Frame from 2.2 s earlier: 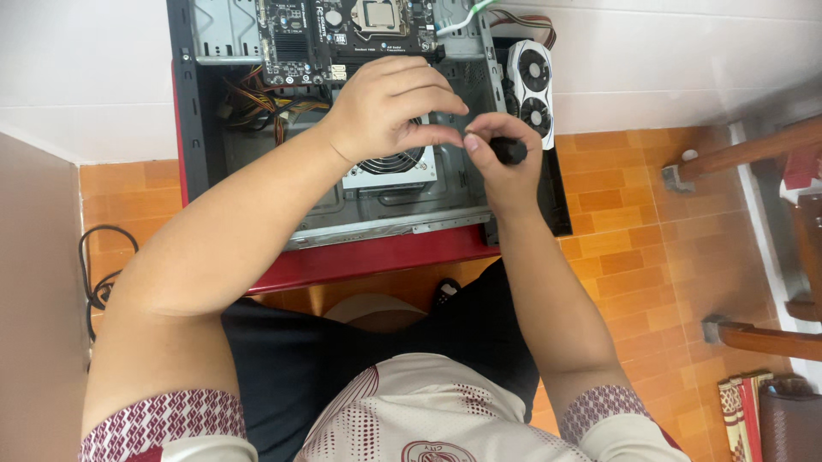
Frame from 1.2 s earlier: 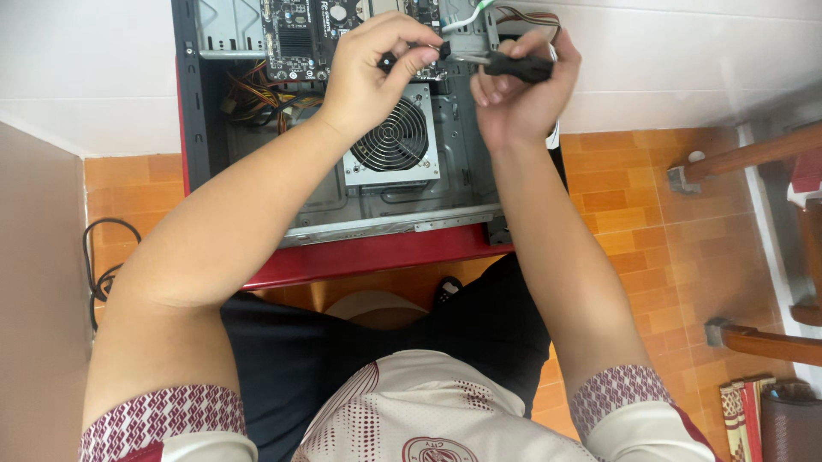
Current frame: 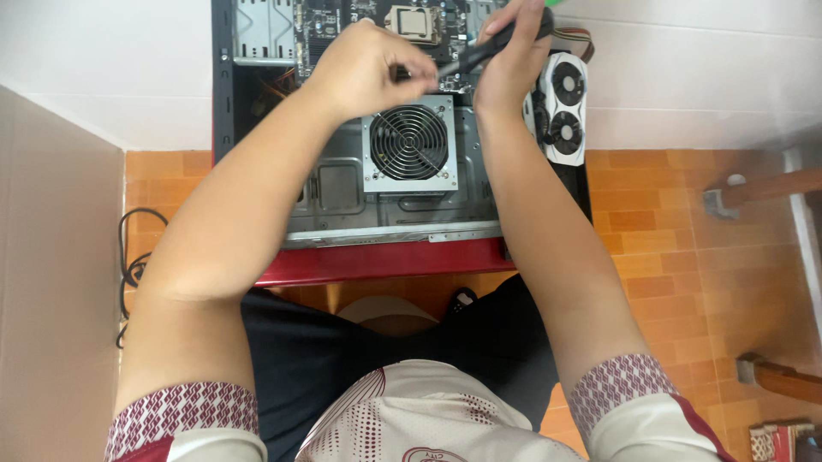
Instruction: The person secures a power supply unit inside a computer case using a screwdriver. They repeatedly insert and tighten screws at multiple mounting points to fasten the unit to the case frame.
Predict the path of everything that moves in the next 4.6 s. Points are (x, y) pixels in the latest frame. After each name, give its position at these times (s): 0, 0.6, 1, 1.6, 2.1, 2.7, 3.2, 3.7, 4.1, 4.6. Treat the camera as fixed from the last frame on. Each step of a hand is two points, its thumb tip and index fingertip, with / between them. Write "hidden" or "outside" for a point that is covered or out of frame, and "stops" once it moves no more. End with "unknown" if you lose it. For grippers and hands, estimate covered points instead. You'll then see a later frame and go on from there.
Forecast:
black-handled screwdriver: (488, 49) (396, 119) (384, 132) (381, 137) (382, 139) (382, 136) (377, 138) (377, 134) (378, 140) (376, 141)
silver power supply with fan grille: (408, 144) (407, 153) (411, 158) stops
left hand: (436, 86)/(435, 79) (378, 168)/(375, 162) (379, 173)/(366, 161) (369, 177)/(374, 164) (371, 180)/(362, 157) (378, 182)/(365, 156) (378, 182)/(353, 153) (378, 179)/(366, 155) (375, 184)/(366, 162) (375, 184)/(371, 166)
right hand: (539, 3)/(496, 36) (371, 115)/(377, 126) (363, 138)/(372, 142) (360, 148)/(365, 152) (360, 152)/(366, 154) (359, 157)/(356, 137) (361, 159)/(369, 139) (362, 150)/(373, 135) (363, 153)/(372, 144) (364, 153)/(372, 148)

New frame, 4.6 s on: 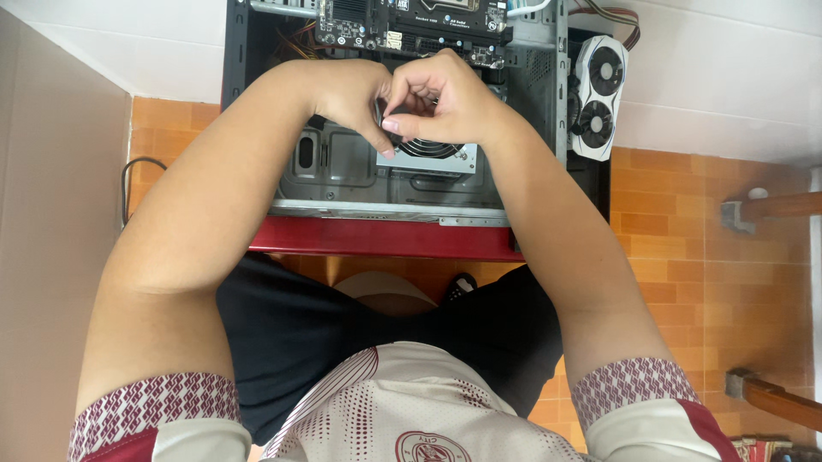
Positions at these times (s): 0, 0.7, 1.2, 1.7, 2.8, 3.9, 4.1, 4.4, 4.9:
black-handled screwdriver: (396, 113) (396, 112) (400, 113) (397, 114) (402, 114) (395, 132) (395, 135) (396, 133) (398, 119)
left hand: (389, 159)/(387, 139) (391, 159)/(385, 134) (393, 159)/(379, 132) (389, 156)/(389, 133) (393, 159)/(386, 138) (389, 156)/(394, 141) (388, 160)/(389, 142) (389, 163)/(390, 143) (390, 155)/(402, 148)

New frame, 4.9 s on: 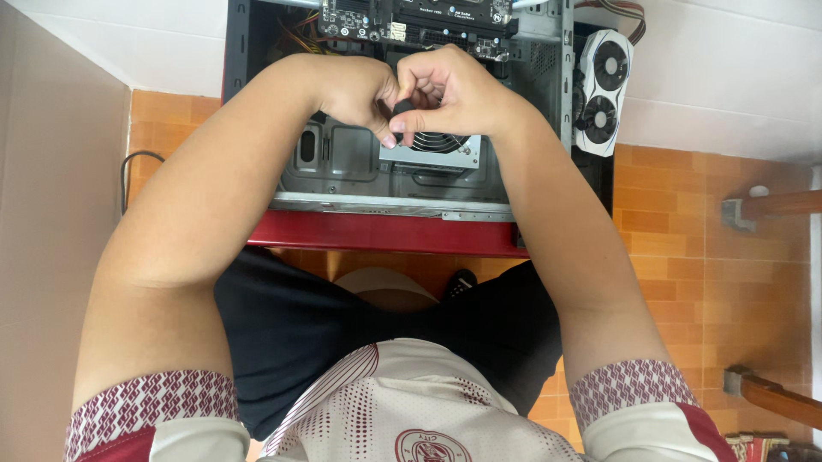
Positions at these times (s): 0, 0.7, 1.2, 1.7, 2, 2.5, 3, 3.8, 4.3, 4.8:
black-handled screwdriver: (402, 112) (399, 121) (402, 126) (402, 127) (400, 124) (404, 119) (402, 119) (446, 105) (664, 152) (594, 216)
silver power supply with fan grille: (432, 133) (429, 121) (429, 111) stops
left hand: (393, 149)/(405, 142) (388, 154)/(386, 132) (371, 147)/(394, 43) (376, 147)/(390, 41) (375, 147)/(388, 44) (374, 145)/(388, 43) (374, 145)/(390, 42) (380, 146)/(387, 39) (382, 150)/(389, 44) (379, 147)/(384, 47)
right hand: (387, 129)/(408, 114) (385, 117)/(401, 120) (394, 138)/(396, 124) (386, 135)/(395, 125) (392, 132)/(394, 120) (388, 121)/(400, 111) (386, 117)/(402, 108) (421, 110)/(428, 104) (683, 153)/(660, 137) (585, 220)/(578, 209)

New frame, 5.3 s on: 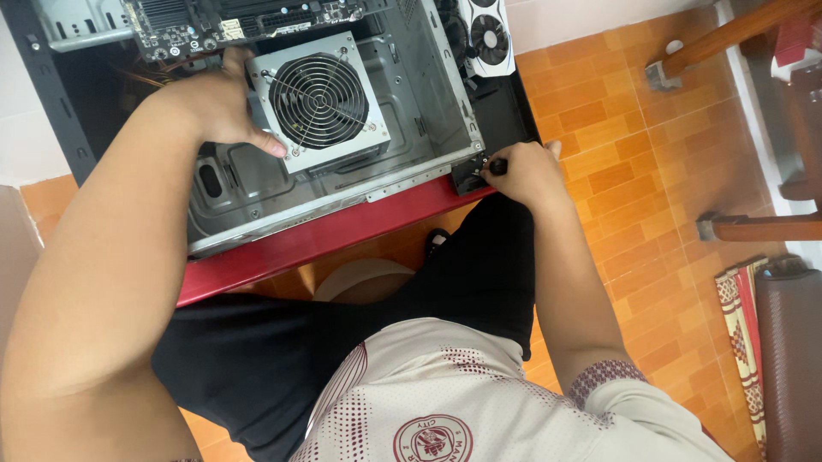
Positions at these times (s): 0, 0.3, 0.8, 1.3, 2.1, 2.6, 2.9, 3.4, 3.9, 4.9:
black-handled screwdriver: (496, 167) (490, 166) (486, 164) (536, 108) outside (320, 18) (327, 15) outside outside (315, 21)
silver power supply with fan grille: (319, 103) (319, 102) (321, 103) (329, 114) (328, 124) stops
small silver screw: hidden hidden hidden hidden hidden hidden hidden (273, 19) (274, 23) (273, 61)
left hand: (280, 158)/(238, 48) (280, 157)/(239, 52) (285, 160)/(241, 47) (294, 153)/(259, 59) (298, 82)/(285, 49) (275, 28)/(263, 22) (277, 23)/(266, 19) (274, 24)/(264, 20) (276, 32)/(266, 29) (284, 67)/(283, 55)
right hand: (484, 173)/(489, 173) (475, 174)/(483, 174) (473, 176)/(487, 173) (503, 111)/(510, 113) (286, 21)/(287, 23) (269, 31)/(283, 22) (272, 22)/(289, 18) outside outside outside/(309, 36)

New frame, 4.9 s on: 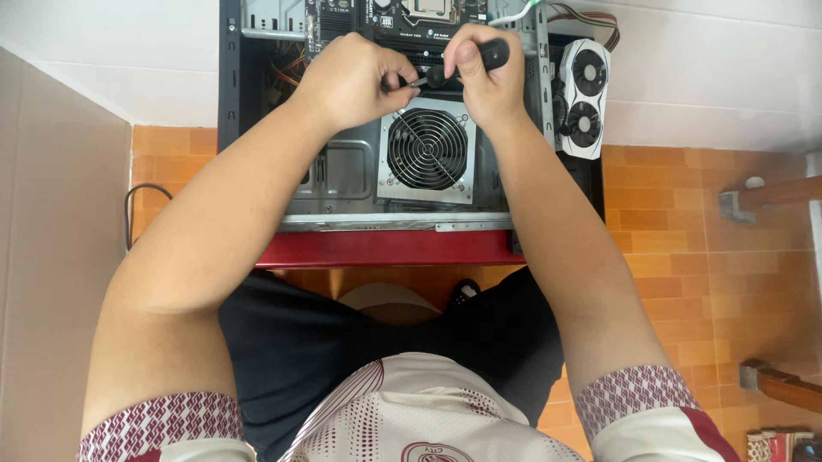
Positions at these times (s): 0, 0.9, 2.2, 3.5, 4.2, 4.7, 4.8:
black-handled screwdriver: (460, 65) (414, 76) (407, 73) stops
left hand: (410, 93)/(412, 84) (395, 105)/(387, 111) (417, 106)/(384, 95) (411, 94)/(392, 88) (421, 101)/(396, 73) (422, 107)/(401, 69) (418, 101)/(396, 73)
right hand: (464, 46)/(446, 75) (401, 68)/(408, 74) (387, 76)/(400, 78) (404, 64)/(403, 60) (395, 70)/(413, 61) (397, 67)/(411, 63) (394, 76)/(415, 64)

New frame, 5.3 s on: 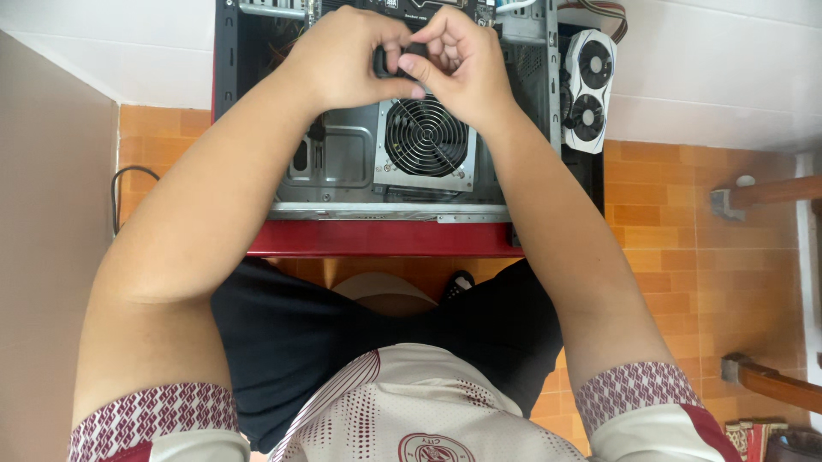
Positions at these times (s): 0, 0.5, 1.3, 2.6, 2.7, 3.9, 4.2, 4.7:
left hand: (422, 97)/(399, 69) (412, 75)/(390, 70) (410, 76)/(397, 61) (412, 77)/(390, 60) (415, 81)/(388, 63) (421, 86)/(389, 64) (418, 94)/(393, 63) (414, 84)/(407, 59)
right hand: (395, 62)/(417, 48) (396, 59)/(412, 45) (390, 68)/(417, 44) (389, 65)/(414, 43) (397, 57)/(403, 37) (403, 54)/(409, 38) (398, 58)/(412, 54) (403, 55)/(404, 47)

